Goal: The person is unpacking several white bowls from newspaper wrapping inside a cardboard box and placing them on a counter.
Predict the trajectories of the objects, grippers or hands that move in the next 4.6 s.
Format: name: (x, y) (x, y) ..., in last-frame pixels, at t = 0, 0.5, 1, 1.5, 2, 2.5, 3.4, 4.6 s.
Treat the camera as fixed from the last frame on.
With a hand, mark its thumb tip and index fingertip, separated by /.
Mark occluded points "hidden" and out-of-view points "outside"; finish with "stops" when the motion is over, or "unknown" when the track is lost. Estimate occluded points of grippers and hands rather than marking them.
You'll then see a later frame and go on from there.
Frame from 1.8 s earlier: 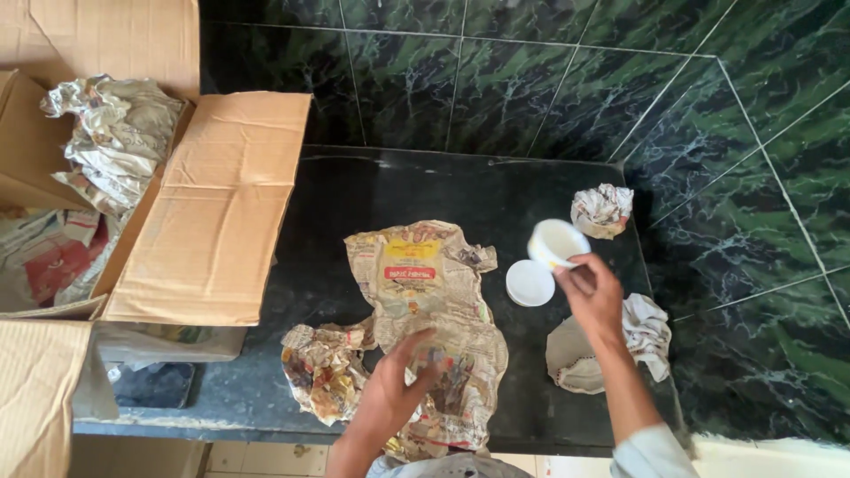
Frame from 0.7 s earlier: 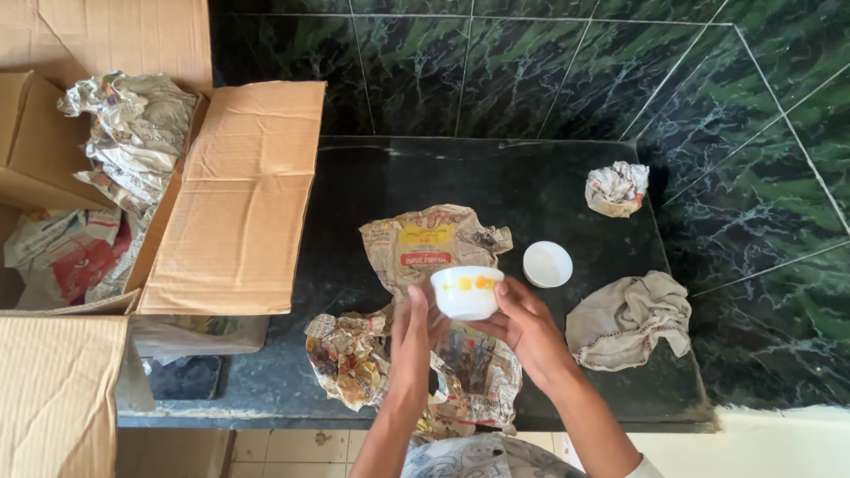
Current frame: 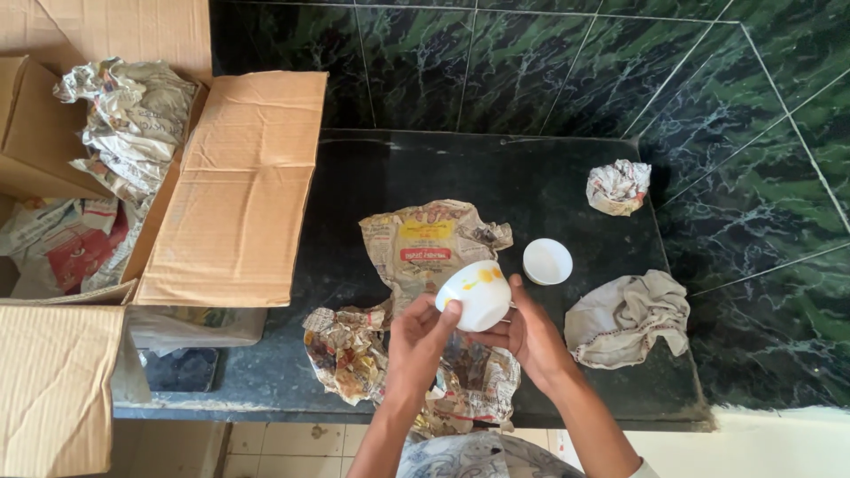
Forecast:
white bowl with yellow pattern: (474, 296) (458, 300) (484, 294) (491, 297) (499, 302) (478, 329) (451, 329) (430, 321)
newspaper sheet with yellow and red ad: (437, 285) (437, 285) (437, 285) (437, 285) (440, 296) (436, 286) (427, 301) (406, 311)
left hand: (453, 301)/(460, 307) (426, 291)/(448, 296) (502, 330)/(471, 285) (504, 337)/(466, 274) (437, 333)/(417, 311) (419, 336)/(419, 340) (414, 332)/(437, 319) (418, 341)/(436, 333)
right hand: (519, 277)/(477, 287) (500, 285)/(470, 307) (515, 294)/(484, 291) (495, 304)/(497, 272) (478, 329)/(503, 274) (460, 356)/(477, 304) (439, 362)/(453, 297) (475, 373)/(475, 324)

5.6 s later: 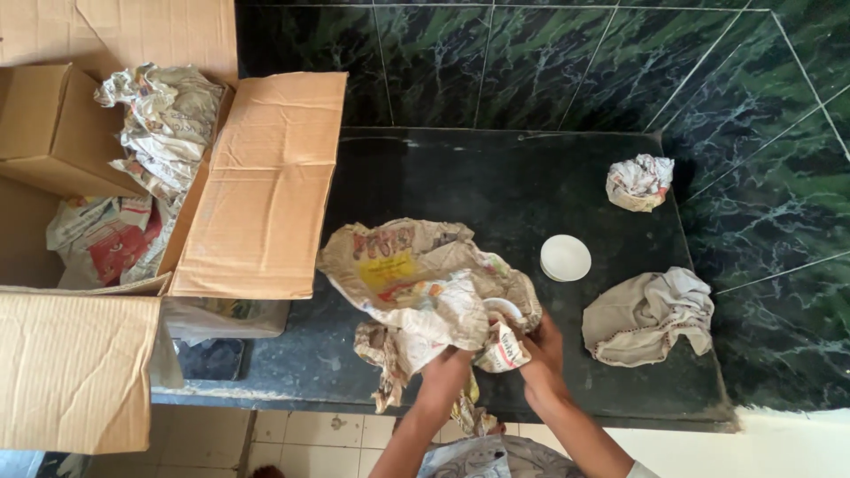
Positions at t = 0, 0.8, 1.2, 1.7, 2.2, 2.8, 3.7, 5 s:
white bowl with yellow pattern: (499, 317) (478, 329) (491, 334) (491, 351) (490, 351) (486, 328) hidden hidden
newspaper sheet with yellow and red ad: (432, 287) (440, 294) (466, 288) (469, 302) (487, 288) (497, 284) (480, 289) (641, 266)
crumpled torn newspaper piece: (385, 356) (385, 356) (385, 356) (385, 356) (385, 356) (385, 356) (385, 356) (501, 324)
left hand: (472, 346)/(478, 342) (472, 343)/(465, 326) (476, 355)/(477, 336) (474, 368)/(472, 348) (476, 365)/(481, 349) (477, 349)/(489, 342) (483, 363)/(481, 329) (466, 269)/(493, 290)
right hand: (506, 324)/(513, 302) (511, 332)/(508, 314) (521, 330)/(522, 311) (531, 315)/(522, 307) (546, 309)/(546, 293) (532, 357)/(518, 324) (539, 353)/(521, 338) (611, 334)/(602, 295)

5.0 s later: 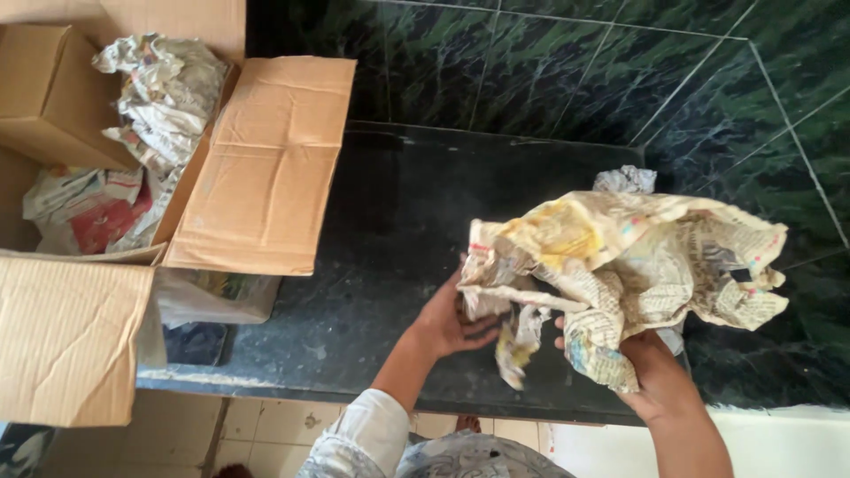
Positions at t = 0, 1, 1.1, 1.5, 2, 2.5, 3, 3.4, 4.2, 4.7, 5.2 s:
white bowl with yellow pattern: hidden hidden hidden hidden hidden hidden hidden hidden (472, 313) (459, 341) (459, 343)
newspaper sheet with yellow and red ad: (631, 266) (561, 295) (564, 297) (552, 300) (547, 294) (475, 285) (475, 286) (487, 284) (500, 291) (519, 295) (487, 284)
crumpled torn newspaper piece: (502, 312) (425, 299) (423, 305) (450, 298) (460, 268) (429, 254) stops
left hand: (463, 263)/(487, 287) (400, 340)/(393, 353) (390, 347)/(378, 363) (447, 339)/(441, 326) (460, 340)/(459, 305) (479, 341)/(463, 325) (469, 349)/(461, 325) (470, 361)/(462, 335) (470, 364)/(465, 347) (461, 329)/(471, 337) (448, 337)/(441, 329)
right hand: (601, 329)/(592, 293) (575, 358)/(570, 349) (575, 359)/(570, 349) (568, 360)/(564, 350) (558, 359)/(552, 349) (486, 351)/(488, 342) (493, 342)/(494, 330) (490, 343)/(491, 332) (502, 323)/(499, 319) (542, 309)/(516, 296) (515, 320)/(541, 311)

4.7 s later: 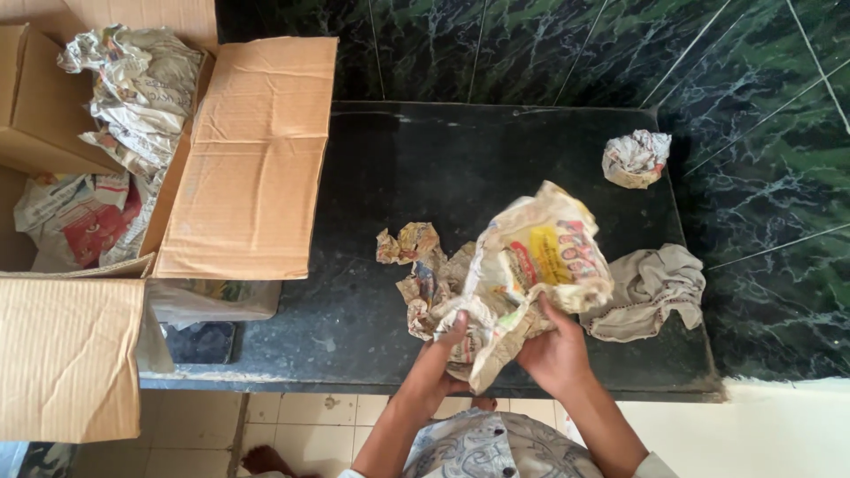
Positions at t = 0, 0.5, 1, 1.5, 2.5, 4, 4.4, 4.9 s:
white bowl with yellow pattern: (563, 237) (563, 237) (563, 237) (558, 234) (496, 296) (464, 306) (475, 315) (475, 317)
newspaper sheet with yellow and red ad: (523, 281) (490, 270) (480, 287) (493, 289) (518, 270) (502, 265) (522, 275) (519, 260)
left hand: (465, 321)/(476, 327) (452, 327)/(446, 318) (437, 334)/(432, 326) (452, 333)/(459, 328) (443, 276)/(482, 285) (447, 300)/(462, 295) (460, 308)/(474, 304) (470, 312)/(476, 309)
right hand: (548, 295)/(520, 283) (521, 307)/(547, 296) (580, 291)/(589, 295) (573, 245)/(590, 241) (513, 299)/(511, 278) (585, 309)/(575, 309) (556, 302)/(537, 297) (525, 314)/(519, 285)

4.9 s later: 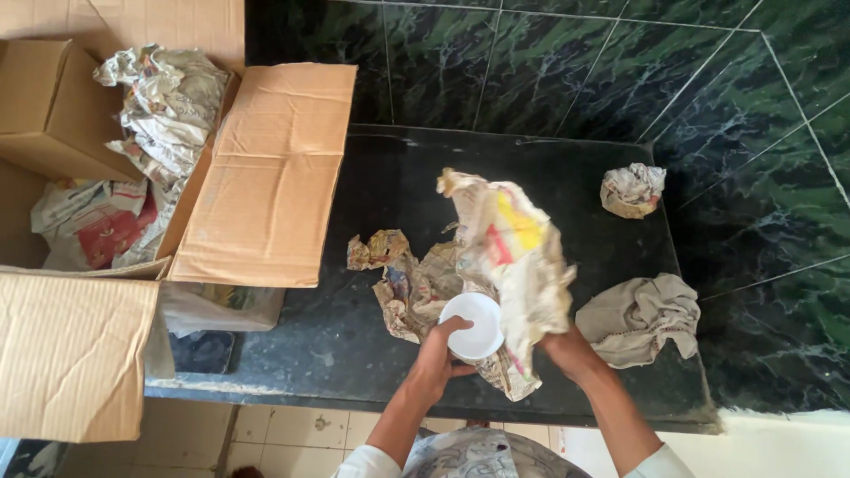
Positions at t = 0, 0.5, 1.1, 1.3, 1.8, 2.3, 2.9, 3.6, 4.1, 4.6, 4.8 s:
white bowl with yellow pattern: (471, 325) hidden hidden hidden (465, 325) (472, 317) (582, 254) (594, 260) (566, 271) hidden hidden
newspaper sheet with yellow and red ad: (515, 275) (455, 322) (462, 330) (468, 333) (466, 299) (490, 305) (547, 243) (551, 248) (531, 270) (541, 281) (545, 290)
crumpled torn newspaper piece: (409, 281) (409, 281) (409, 281) (409, 281) (409, 281) (409, 281) (536, 348) (459, 290) (398, 339) (384, 303) (374, 295)
left hand: (466, 324)/(472, 321) (450, 334)/(469, 335) (467, 319)/(486, 335) (472, 310)/(494, 335) (460, 279)/(498, 313) (466, 277)/(487, 314) (528, 326)/(549, 337) (506, 312)/(484, 269) (440, 330)/(446, 303) (417, 299)/(426, 283) (419, 280)/(425, 271)
right hand: (521, 328)/(515, 299) (498, 296)/(482, 278) (517, 382)/(490, 302) (508, 402)/(486, 296) (495, 379)/(486, 293) (485, 375)/(496, 290) (614, 276)/(568, 247) (615, 286)/(587, 264) (580, 299)/(567, 284) (579, 308)/(566, 296) (573, 315)/(571, 301)

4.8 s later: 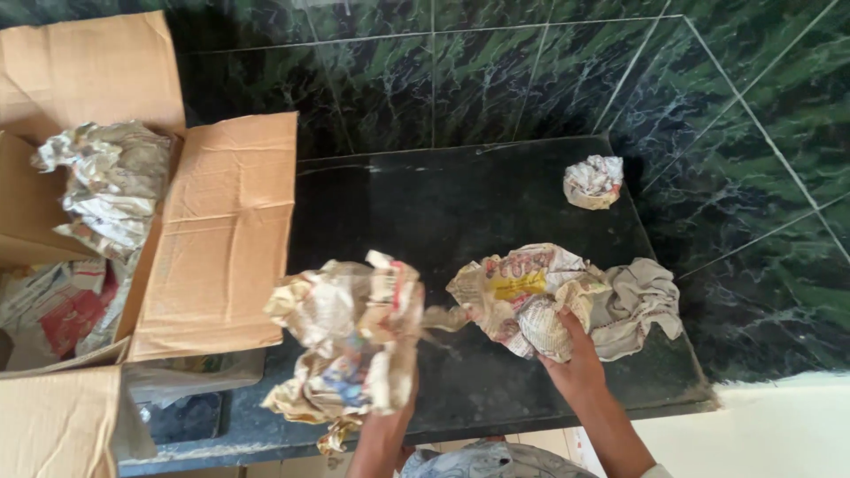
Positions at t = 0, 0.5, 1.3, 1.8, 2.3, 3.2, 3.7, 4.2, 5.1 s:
white bowl with yellow pattern: hidden hidden (531, 285) (499, 296) (487, 293) (461, 288) hidden hidden hidden
newspaper sheet with yellow and red ad: (529, 297) (544, 294) (491, 286) (478, 294) (499, 293) (457, 287) (466, 316) (447, 303) (429, 294)
crumpled torn newspaper piece: (348, 343) (345, 345) (308, 359) stops
left hand: (403, 308)/(409, 297) (399, 293)/(400, 296) (493, 396)/(453, 332) (441, 314)/(444, 301) (495, 355)/(484, 289) (395, 310)/(395, 281) (472, 353)/(445, 294) (460, 328)/(451, 303) (434, 308)/(434, 285)
right hand: (559, 320)/(556, 304) (586, 315)/(574, 304) (555, 309)/(533, 292) (526, 326)/(508, 306) (509, 322)/(505, 291) (484, 315)/(486, 278) (475, 321)/(470, 284) (487, 366)/(469, 277) (484, 319)/(481, 277)

